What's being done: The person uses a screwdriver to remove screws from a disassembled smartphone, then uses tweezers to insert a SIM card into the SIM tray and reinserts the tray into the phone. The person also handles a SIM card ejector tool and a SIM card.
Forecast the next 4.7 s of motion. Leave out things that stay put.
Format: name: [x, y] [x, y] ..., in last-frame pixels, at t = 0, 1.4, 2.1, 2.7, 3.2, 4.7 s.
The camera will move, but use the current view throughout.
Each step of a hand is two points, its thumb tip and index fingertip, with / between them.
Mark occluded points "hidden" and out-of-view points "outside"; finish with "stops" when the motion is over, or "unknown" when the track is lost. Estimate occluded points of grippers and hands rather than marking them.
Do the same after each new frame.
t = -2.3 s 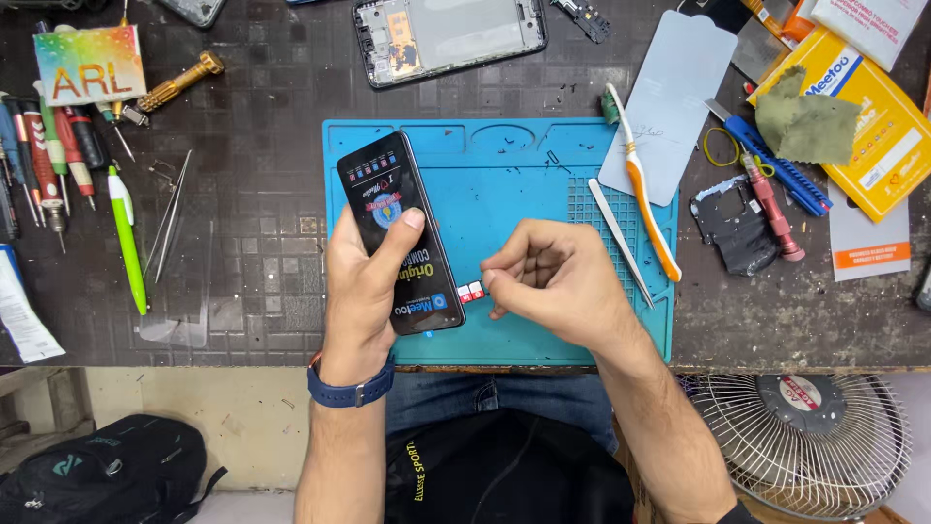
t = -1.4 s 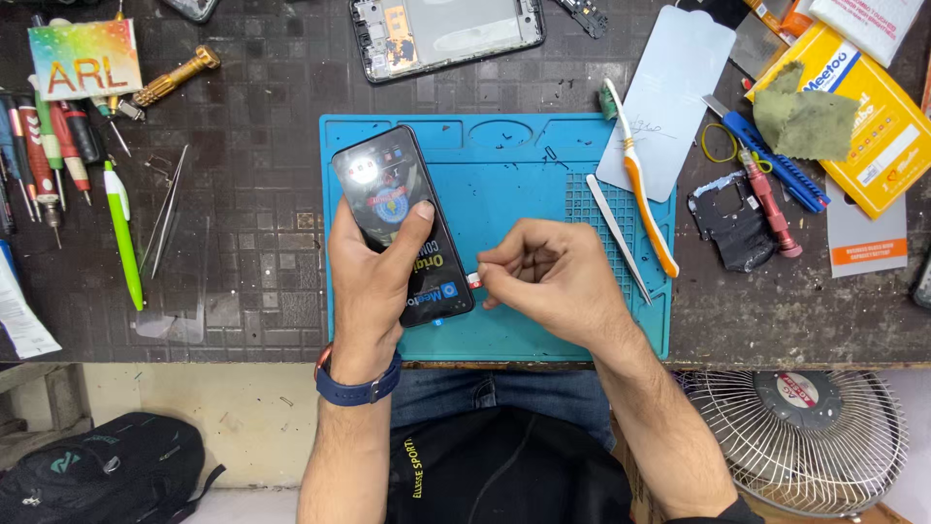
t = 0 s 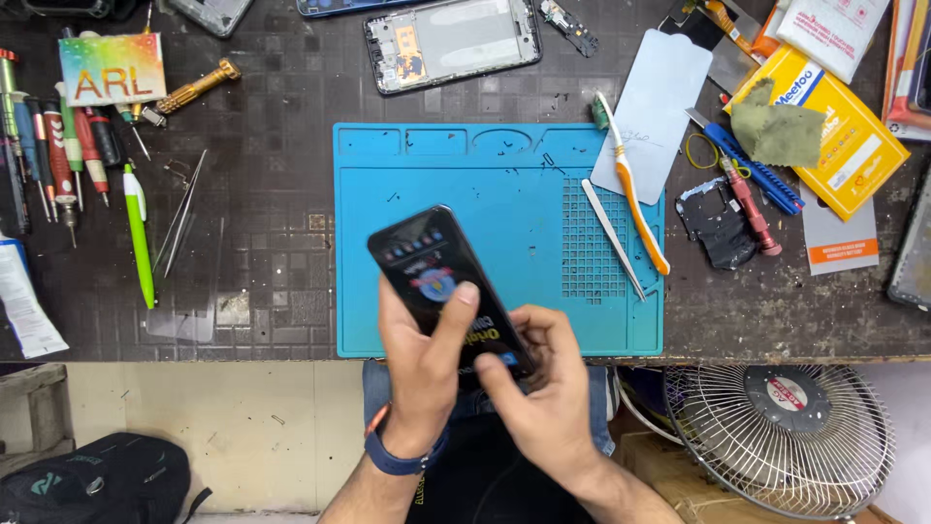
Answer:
black smartphone: [449, 298] [489, 335] [487, 317] [500, 306] [501, 306] [508, 313]
flat silver tweezers: [612, 239] [612, 239] [612, 239] [612, 239] [603, 242] [635, 341]
left hand: [465, 292]/[441, 257] [476, 347]/[468, 325] [475, 329]/[460, 307] [499, 325]/[488, 311] [504, 320]/[491, 309] [506, 326]/[498, 311]
right hand: [485, 359]/[510, 319] [544, 330]/[545, 322] [540, 315]/[541, 298] [603, 294]/[616, 271] [619, 283]/[625, 253] [579, 332]/[611, 321]

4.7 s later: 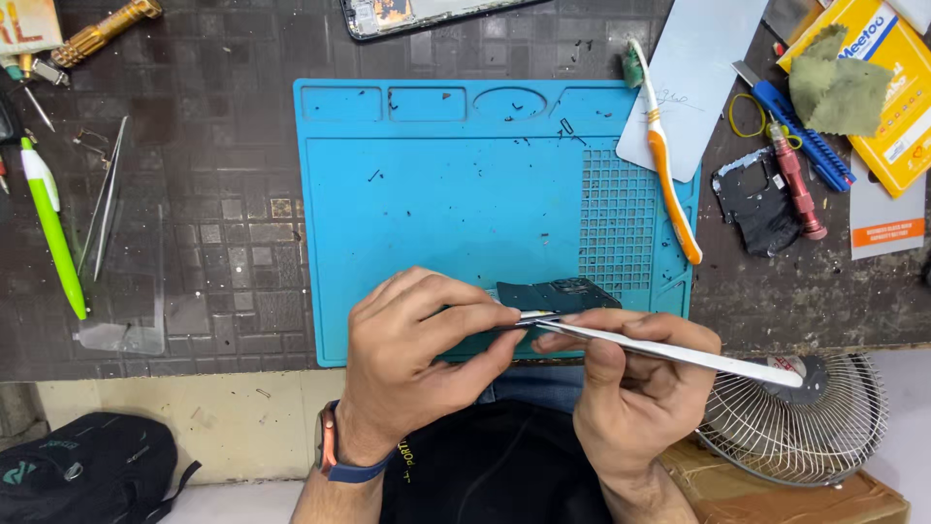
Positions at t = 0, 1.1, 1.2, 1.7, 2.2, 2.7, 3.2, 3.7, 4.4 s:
black smartphone: [516, 317] [516, 314] [513, 315] [466, 317] [269, 341] [221, 355] [205, 366] [203, 367] [273, 361]
flat silver tweezers: [669, 351] [667, 350] [684, 360] [746, 320] [789, 337] [827, 291] [578, 252] [587, 236] [549, 252]
left hand: [514, 331]/[505, 317] [516, 329]/[506, 312] [518, 330]/[507, 310] [461, 332]/[447, 307] [272, 344]/[230, 337] [219, 376]/[185, 371] [210, 381]/[172, 381] [200, 388]/[166, 386] [271, 366]/[231, 355]
right hand: [601, 337]/[638, 323] [602, 333]/[639, 322] [625, 345]/[658, 330] [716, 308]/[728, 305] [745, 308]/[759, 312] [757, 266]/[775, 256] [560, 252]/[560, 228] [584, 238]/[590, 223] [546, 252]/[550, 238]

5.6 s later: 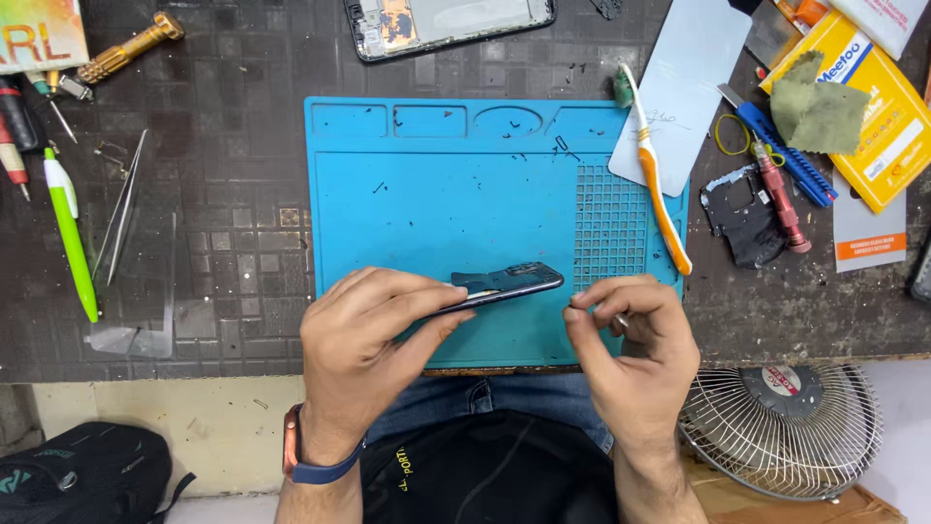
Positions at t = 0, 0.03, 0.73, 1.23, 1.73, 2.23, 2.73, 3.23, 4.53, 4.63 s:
flat silver tweezers: [621, 320] [622, 321] [638, 318] [622, 289] [637, 306] [655, 309] [680, 324] [654, 352] [586, 346] [556, 340]
right hand: [573, 312]/[604, 311] [571, 312]/[603, 311] [561, 331]/[603, 320] [597, 301]/[596, 297] [601, 310]/[606, 304] [600, 322]/[610, 312] [604, 338]/[639, 341] [579, 328]/[608, 333] [526, 319]/[568, 317] [514, 314]/[546, 310]

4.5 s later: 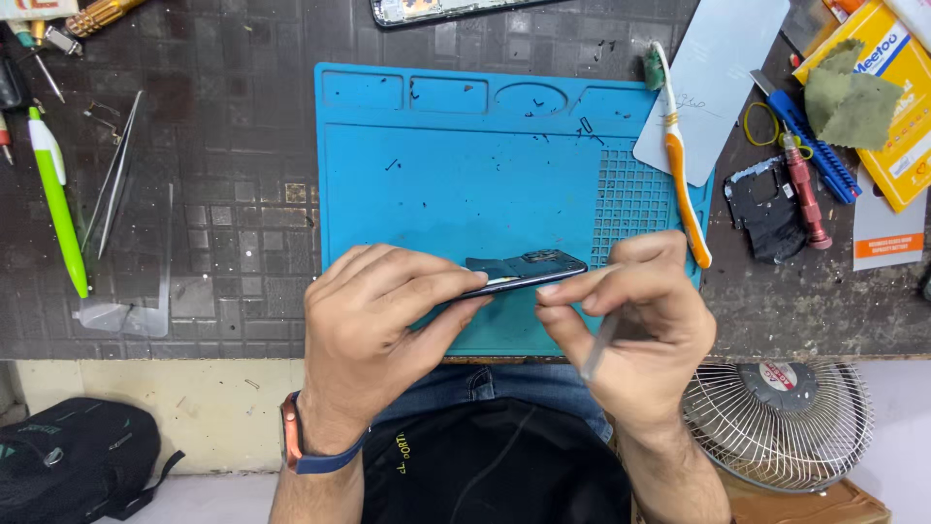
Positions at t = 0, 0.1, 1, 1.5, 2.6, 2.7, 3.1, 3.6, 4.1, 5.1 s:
flat silver tweezers: [605, 335] [573, 327] [549, 299] [545, 331] [537, 317] [536, 318] [655, 267] [629, 223] stops
right hand: [541, 304]/[588, 304] [528, 299]/[565, 296] [517, 292]/[536, 281] [517, 292]/[531, 295] [517, 293]/[517, 272] [517, 290]/[514, 269] [621, 261]/[625, 229] [617, 256]/[634, 227] [508, 305]/[502, 278] [644, 288]/[632, 280]

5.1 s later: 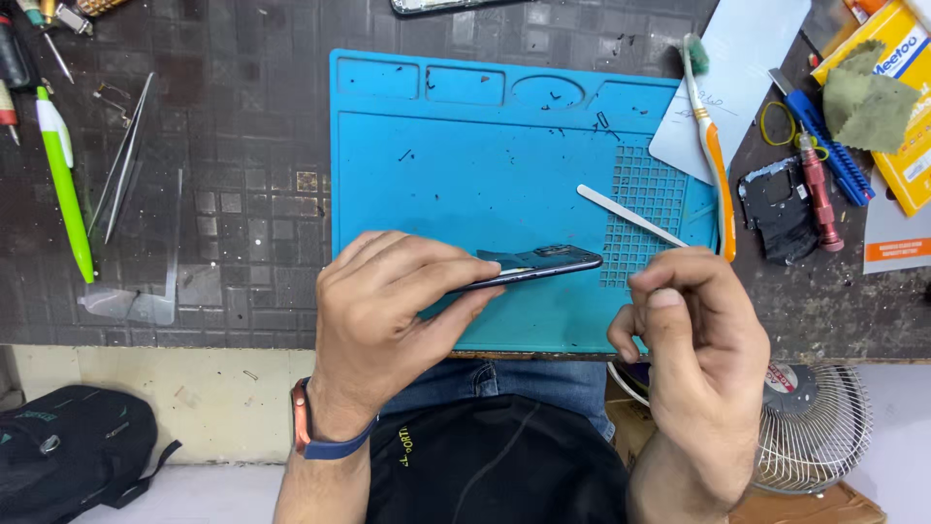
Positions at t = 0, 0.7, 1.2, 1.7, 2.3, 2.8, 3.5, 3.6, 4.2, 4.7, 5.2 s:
right hand: [658, 287]/[647, 278] [665, 316]/[688, 299] [649, 327]/[655, 328] [632, 332]/[641, 327] [647, 346]/[645, 339] [616, 338]/[624, 343] [554, 306]/[569, 293] [555, 307]/[568, 294] [553, 296]/[563, 287] stops

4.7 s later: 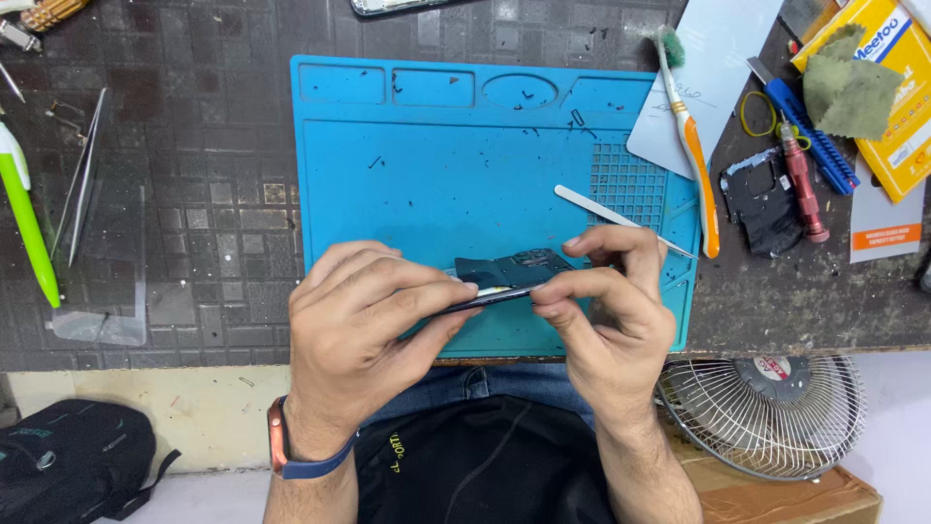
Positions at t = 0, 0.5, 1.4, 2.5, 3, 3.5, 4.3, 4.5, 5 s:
black smartphone: [476, 294] [476, 294] [494, 297] [493, 301] [493, 300] [492, 299] [491, 294] [492, 294] [495, 288]
left hand: [476, 309]/[461, 289] [470, 311]/[462, 291] [495, 318]/[483, 296] [490, 319]/[481, 296] [492, 319]/[483, 295] [491, 316]/[480, 289] [492, 310]/[481, 290] [492, 308]/[482, 288] [494, 300]/[481, 281]
right hand: [528, 299]/[540, 289] [525, 298]/[539, 291] [537, 306]/[551, 290] [539, 317]/[539, 293] [541, 313]/[538, 285] [542, 311]/[541, 287] [539, 301]/[538, 278] [540, 300]/[538, 274] [537, 290]/[544, 273]

